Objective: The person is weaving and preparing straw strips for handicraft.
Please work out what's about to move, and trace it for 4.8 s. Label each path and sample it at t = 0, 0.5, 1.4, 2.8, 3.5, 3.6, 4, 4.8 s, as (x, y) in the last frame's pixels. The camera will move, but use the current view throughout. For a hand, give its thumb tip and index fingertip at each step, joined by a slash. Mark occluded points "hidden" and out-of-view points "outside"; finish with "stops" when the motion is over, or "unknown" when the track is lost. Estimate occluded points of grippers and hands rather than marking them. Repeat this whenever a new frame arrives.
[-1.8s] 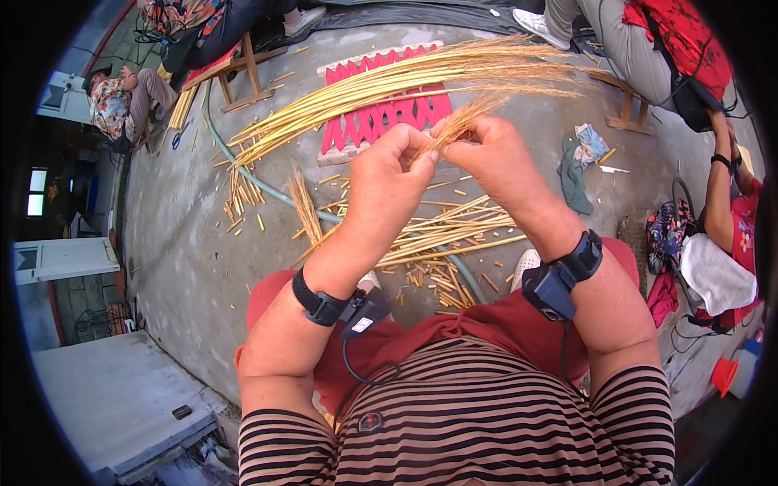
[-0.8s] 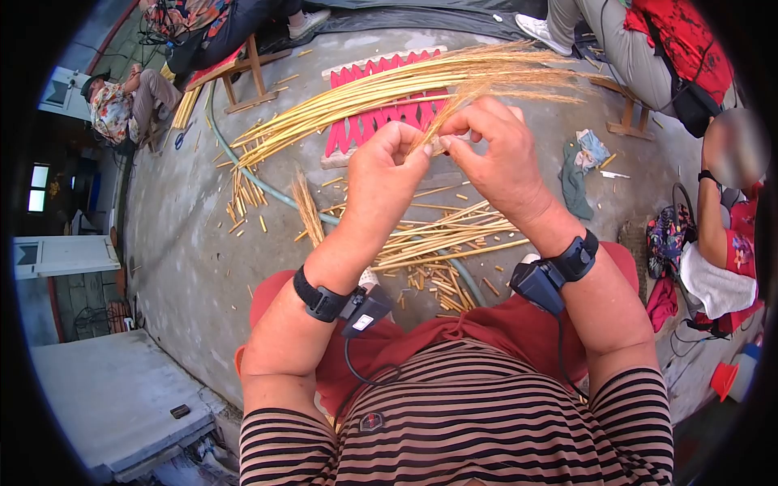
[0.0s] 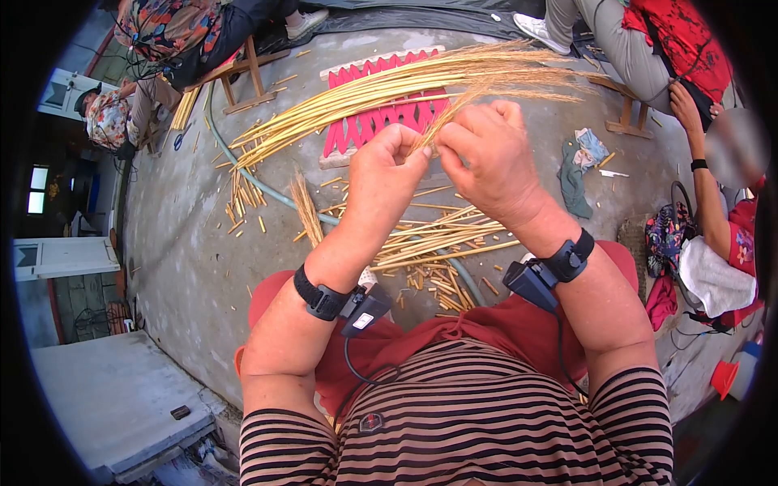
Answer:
straw stalk with feathery head: (421, 143) (443, 131) (440, 126) (431, 128) (462, 170) (461, 167) (449, 146) (435, 139)
left hand: (427, 149)/(424, 149) (433, 144)/(429, 150) (445, 126)/(443, 129) (436, 126)/(447, 124) (459, 167)/(460, 165) (459, 170)/(457, 165) (444, 150)/(447, 141) (430, 146)/(426, 141)
right hand: (447, 148)/(447, 144) (461, 150)/(468, 144) (508, 74)/(505, 89) (449, 127)/(453, 116) (512, 75)/(514, 91) (519, 70)/(521, 86) (528, 63)/(524, 72) (502, 86)/(490, 77)

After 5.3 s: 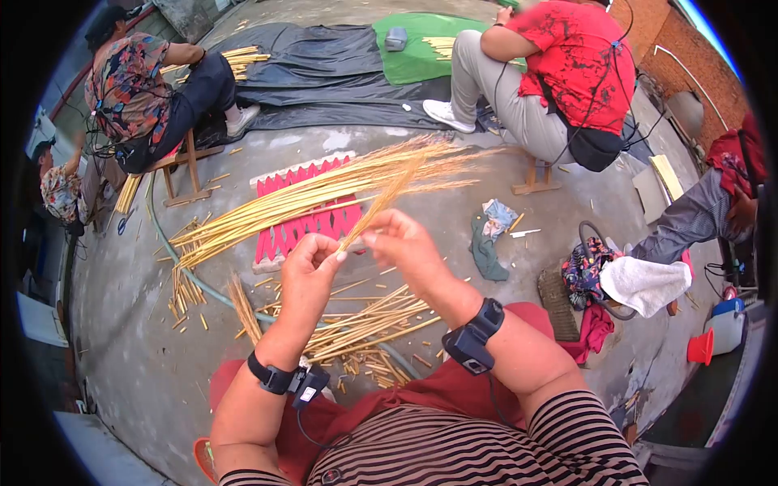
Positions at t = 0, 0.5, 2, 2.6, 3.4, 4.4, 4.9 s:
straw stalk with feathery head: (344, 247) (342, 240) (253, 362) hidden hidden hidden hidden
straw stalk with feathery head: hidden hidden hidden hidden hidden (330, 206) (294, 227)
left hand: (340, 258)/(336, 256) (341, 259)/(334, 246) (267, 392)/(265, 386) (195, 282)/(194, 274) (332, 216)/(334, 205) (316, 215)/(324, 202) (264, 257)/(271, 236)
right hand: (369, 237)/(369, 229) (435, 171)/(430, 178) (360, 217)/(361, 222) (396, 189)/(394, 183) (411, 183)/(417, 166) (389, 201)/(386, 191) (375, 187)/(371, 182)

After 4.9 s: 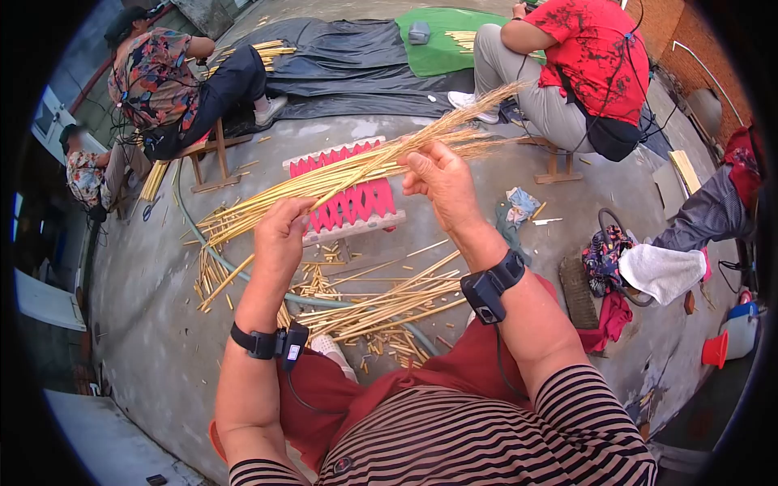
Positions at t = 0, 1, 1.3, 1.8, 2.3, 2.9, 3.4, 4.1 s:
straw stalk with feathery head: (334, 192) (354, 204) (353, 205) (360, 215) (362, 211) (363, 210) (339, 206) (343, 235)
left hand: (303, 221)/(311, 201) (353, 206)/(356, 210) (352, 206)/(356, 208) (358, 218)/(359, 217) (360, 212)/(366, 211) (361, 217)/(365, 199) (333, 223)/(343, 202) (352, 233)/(349, 223)
right hand: (411, 156)/(406, 153) (374, 199)/(373, 202) (396, 174)/(395, 177) (382, 189)/(381, 189) (376, 200)/(374, 200) (384, 194)/(380, 194) (391, 190)/(387, 186) (364, 217)/(359, 220)

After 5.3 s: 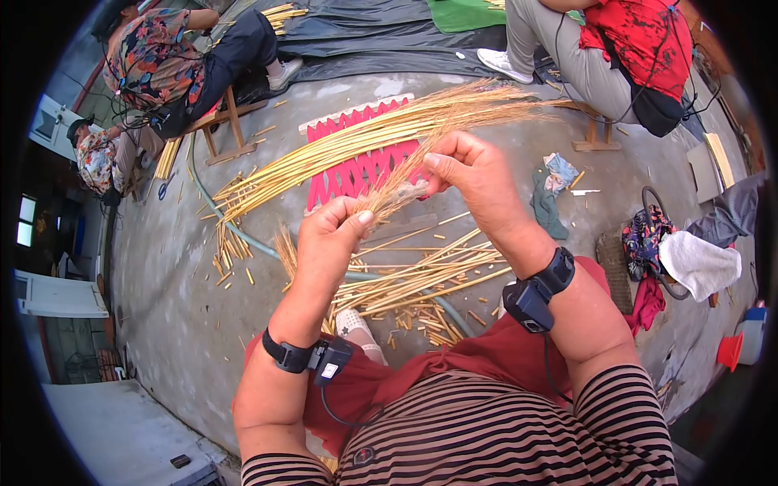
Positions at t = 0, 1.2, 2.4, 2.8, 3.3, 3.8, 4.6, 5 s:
straw stalk with feathery head: (365, 216) (386, 204) (379, 206) (384, 206) (380, 208) (380, 204) (373, 205) (388, 208)
left hand: (370, 212)/(369, 218) (386, 193)/(384, 190) (377, 205)/(382, 209) (383, 209)/(381, 207) (376, 208)/(380, 210) (389, 208)/(394, 191) (384, 205)/(382, 209) (399, 210)/(400, 208)
right hand: (428, 159)/(431, 163) (388, 198)/(387, 201) (396, 196)/(389, 192) (392, 197)/(395, 204) (395, 199)/(396, 206) (390, 206)/(389, 205) (450, 136)/(440, 137) (414, 177)/(413, 175)

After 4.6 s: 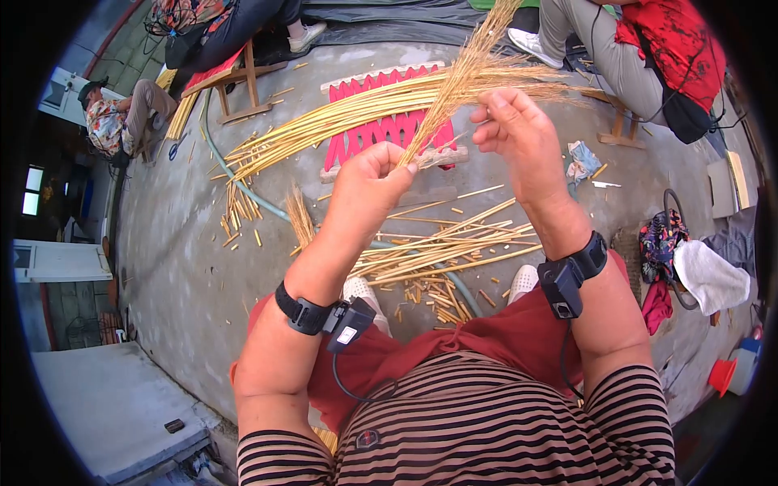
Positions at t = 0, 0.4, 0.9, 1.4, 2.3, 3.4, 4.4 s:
straw stalk with feathery head: (404, 164) (420, 168) (420, 156) (412, 163) (413, 165) (391, 174) (260, 151)
left hand: (416, 166)/(413, 170) (432, 173)/(433, 171) (417, 160)/(423, 159) (408, 163)/(415, 164) (409, 166)/(418, 169) (388, 171)/(396, 173) (267, 150)/(278, 158)
right hand: (495, 100)/(482, 100) (453, 137)/(451, 137) (453, 140)/(450, 140) (512, 89)/(500, 92) (496, 115)/(496, 110) (504, 114)/(501, 118) (543, 87)/(539, 95)

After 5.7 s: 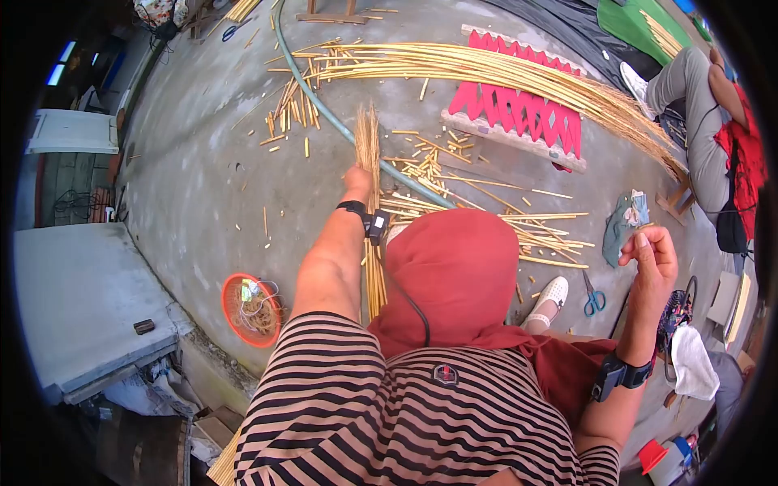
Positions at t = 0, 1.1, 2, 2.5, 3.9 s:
straw stalk with feathery head: hidden (552, 80) (591, 117) (581, 178) (581, 162)
left hand: (364, 169)/(361, 165) (553, 83)/(554, 81) (585, 118)/(595, 114) (567, 183)/(570, 170) (580, 169)/(587, 152)
right hand: (641, 235)/(638, 237) (557, 280)/(556, 263) (615, 216)/(621, 194) (633, 168)/(621, 165) (596, 175)/(590, 170)

